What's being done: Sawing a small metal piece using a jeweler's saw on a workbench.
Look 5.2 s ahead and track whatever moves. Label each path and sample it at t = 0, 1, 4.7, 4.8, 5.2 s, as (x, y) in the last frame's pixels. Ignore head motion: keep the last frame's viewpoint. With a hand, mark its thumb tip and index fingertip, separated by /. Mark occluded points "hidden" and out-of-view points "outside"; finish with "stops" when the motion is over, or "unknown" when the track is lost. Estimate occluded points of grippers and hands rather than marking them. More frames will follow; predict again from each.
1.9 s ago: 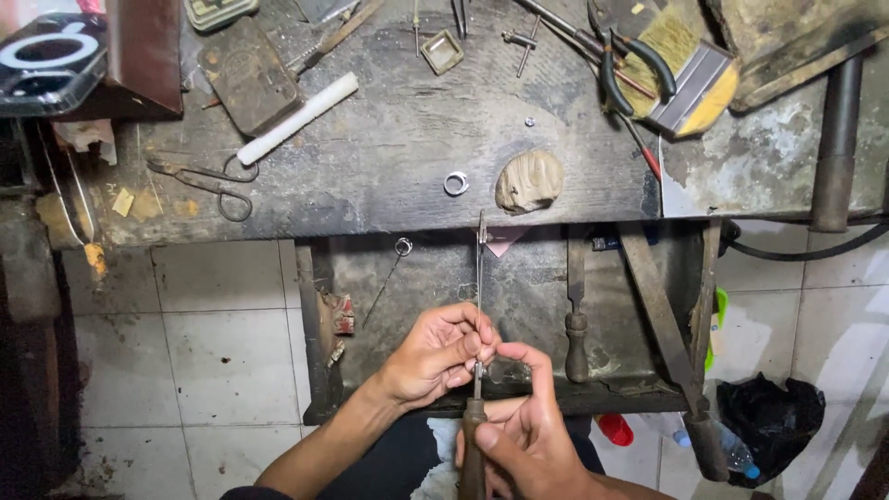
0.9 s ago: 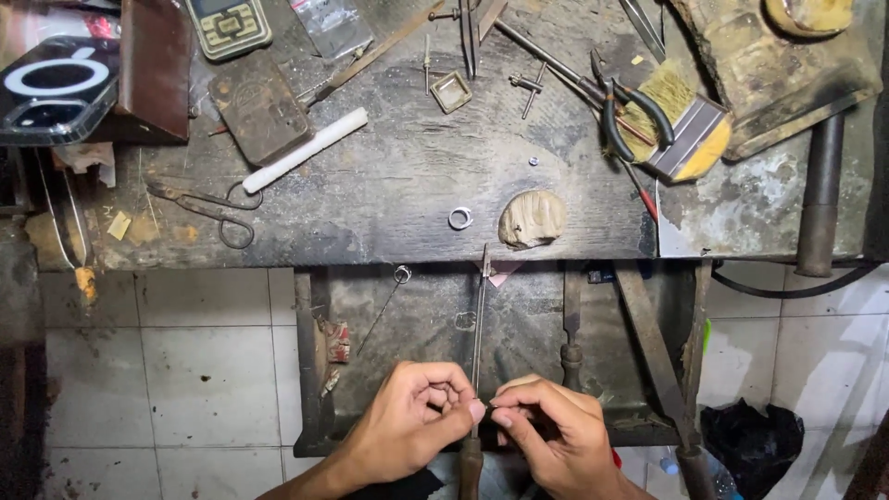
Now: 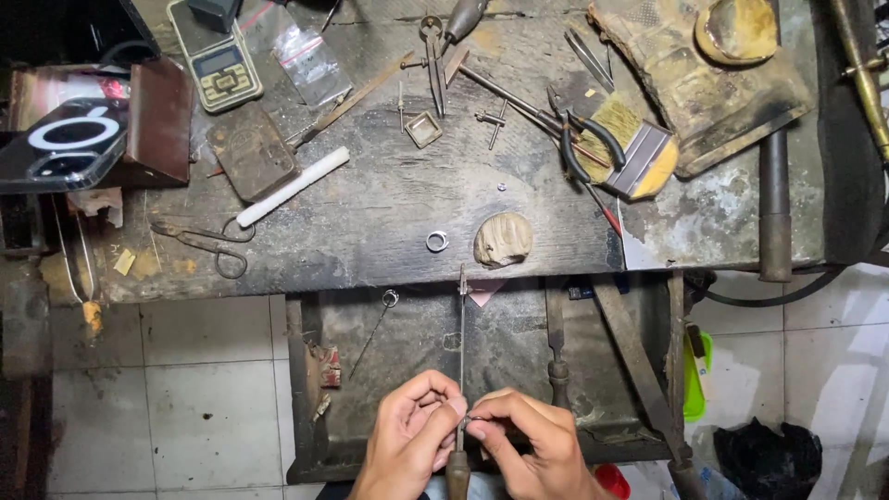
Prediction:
jeweler's saw with wooden handle: (461, 392) (459, 389) (503, 393) (553, 382) (545, 302)
left hand: (464, 401)/(458, 412) (454, 395)/(461, 400) (504, 470)/(501, 477) (434, 328)/(435, 328) (347, 172)/(332, 154)
right hand: (474, 424)/(476, 421) (465, 415)/(464, 414) (516, 481)/(510, 466) (543, 461)/(530, 427) (522, 384)/(548, 330)

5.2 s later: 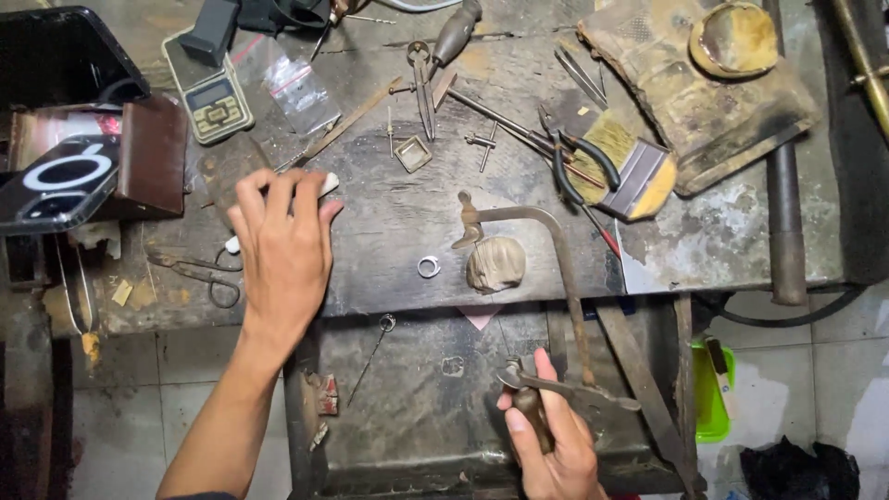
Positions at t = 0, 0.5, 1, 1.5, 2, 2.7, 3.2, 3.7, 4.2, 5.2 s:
jeweler's saw with wooden handle: (539, 326) (477, 312) (458, 329) (437, 344) (473, 314) (470, 340) (555, 305) (503, 297) (482, 291) (473, 304)
white wax candle stick: (282, 212) (414, 317) (356, 295) (399, 358) (380, 337) (327, 245) (285, 214) stops
silver ring: (428, 267) (428, 267) (428, 267) (428, 267) (428, 267) (428, 267) (505, 259) (488, 264) (480, 263) (475, 271)
left hand: (333, 200)/(317, 183) (432, 306)/(434, 285) (371, 264)/(388, 254) (416, 313)/(441, 313) (400, 293)/(424, 308) (352, 232)/(348, 217) (499, 264)/(504, 249) (494, 260)/(493, 254) (476, 259)/(475, 265) (459, 267)/(470, 266)
right hand: (517, 413)/(543, 355) (488, 387)/(492, 353) (490, 378)/(488, 346) (484, 377)/(474, 363) (494, 399)/(490, 359) (514, 395)/(518, 366) (547, 396)/(570, 356) (546, 371)/(539, 337) (530, 359)/(529, 330) (517, 366)/(513, 339)

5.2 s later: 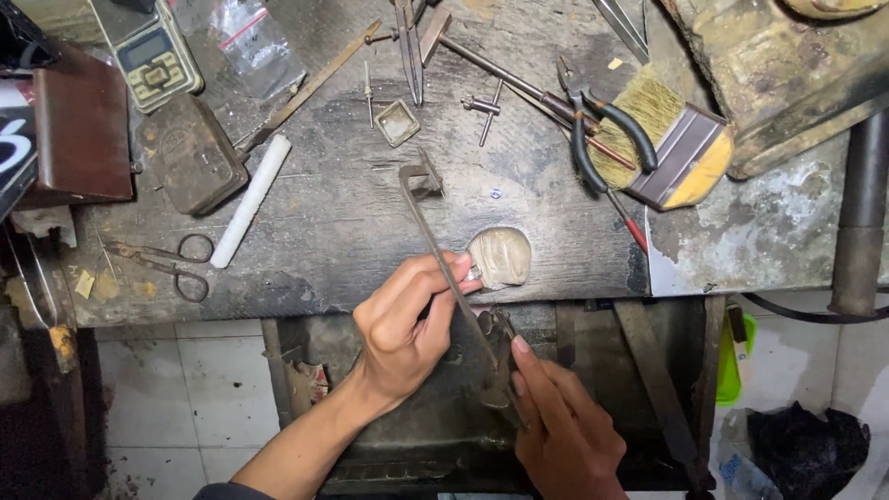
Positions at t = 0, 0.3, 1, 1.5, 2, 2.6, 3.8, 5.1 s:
jeweler's saw with wooden handle: (469, 308) (473, 307) (504, 312) (518, 296) (521, 289) (508, 270) (535, 300) (533, 286)
right hand: (517, 382)/(514, 353) (517, 382)/(514, 353) (532, 388)/(524, 370) (534, 381)/(531, 359) (539, 389)/(535, 357) (537, 378)/(534, 344) (552, 396)/(547, 363) (555, 389)/(543, 353)

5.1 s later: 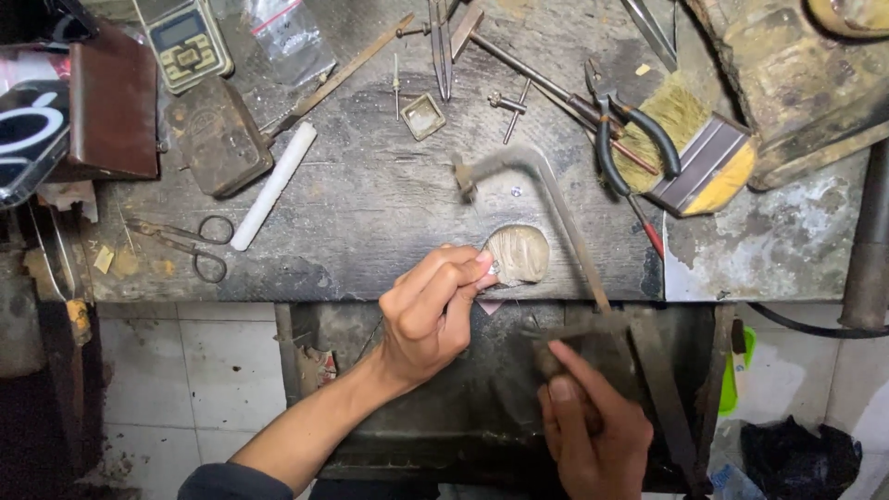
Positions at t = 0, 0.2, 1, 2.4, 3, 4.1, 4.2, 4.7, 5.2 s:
jeweler's saw with wooden handle: (546, 285) (558, 315) (551, 297) (546, 277) (564, 311) (558, 302) (553, 292) (552, 294) (562, 314)
right hand: (563, 386)/(553, 352) (570, 407)/(564, 380) (568, 391)/(555, 360) (571, 387)/(561, 345) (578, 408)/(565, 372) (578, 402)/(561, 369) (574, 393)/(561, 356) (576, 399)/(561, 357) (581, 415)/(572, 376)

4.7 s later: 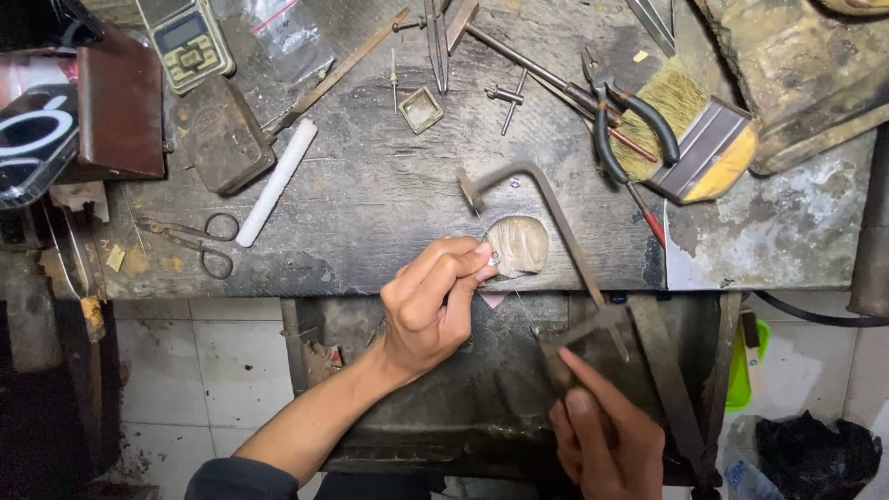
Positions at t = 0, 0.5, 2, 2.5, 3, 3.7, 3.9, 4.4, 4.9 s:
jeweler's saw with wooden handle: (553, 287) (564, 308) (552, 283) (564, 303) (553, 293) (559, 307) (555, 288) (567, 306) (559, 300)
right hand: (578, 391)/(564, 351) (584, 407)/(575, 369) (579, 393)/(574, 346) (589, 404)/(582, 363) (571, 400)/(561, 355) (580, 407)/(577, 364) (578, 399)/(576, 352) (589, 410)/(587, 365) (584, 407)/(587, 369)

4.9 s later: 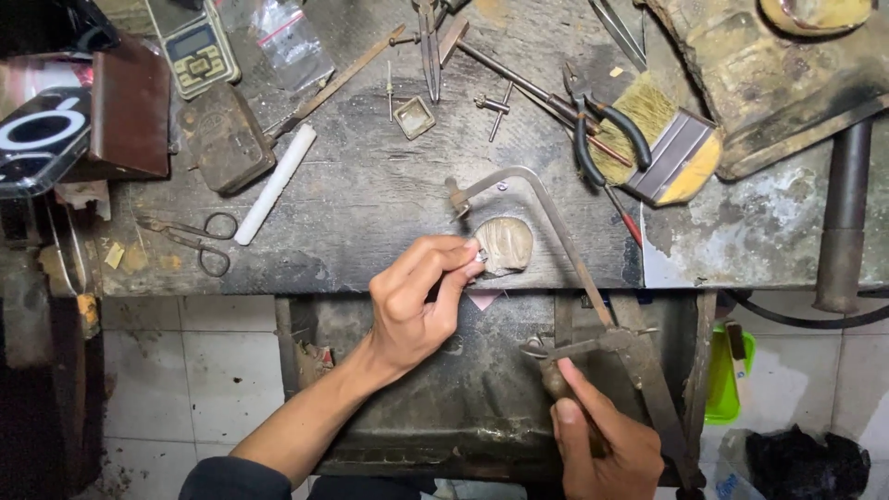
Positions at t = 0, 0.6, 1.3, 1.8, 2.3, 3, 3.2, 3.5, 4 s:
jeweler's saw with wooden handle: (545, 297) (505, 272) (484, 283) (482, 284) (506, 294) (519, 296) (528, 310) (522, 289) (542, 308)
left hand: (475, 261)/(473, 257) (477, 263)/(471, 254) (468, 261)/(469, 262) (464, 259)/(462, 273) (471, 259)/(471, 261) stops
right hand: (568, 400)/(571, 364) (525, 358)/(533, 335) (521, 346)/(525, 326) (525, 345)/(526, 326) (553, 353)/(538, 376) (549, 372)/(550, 362) (554, 379)/(557, 365) (548, 369)/(554, 352) (561, 393)/(572, 367)

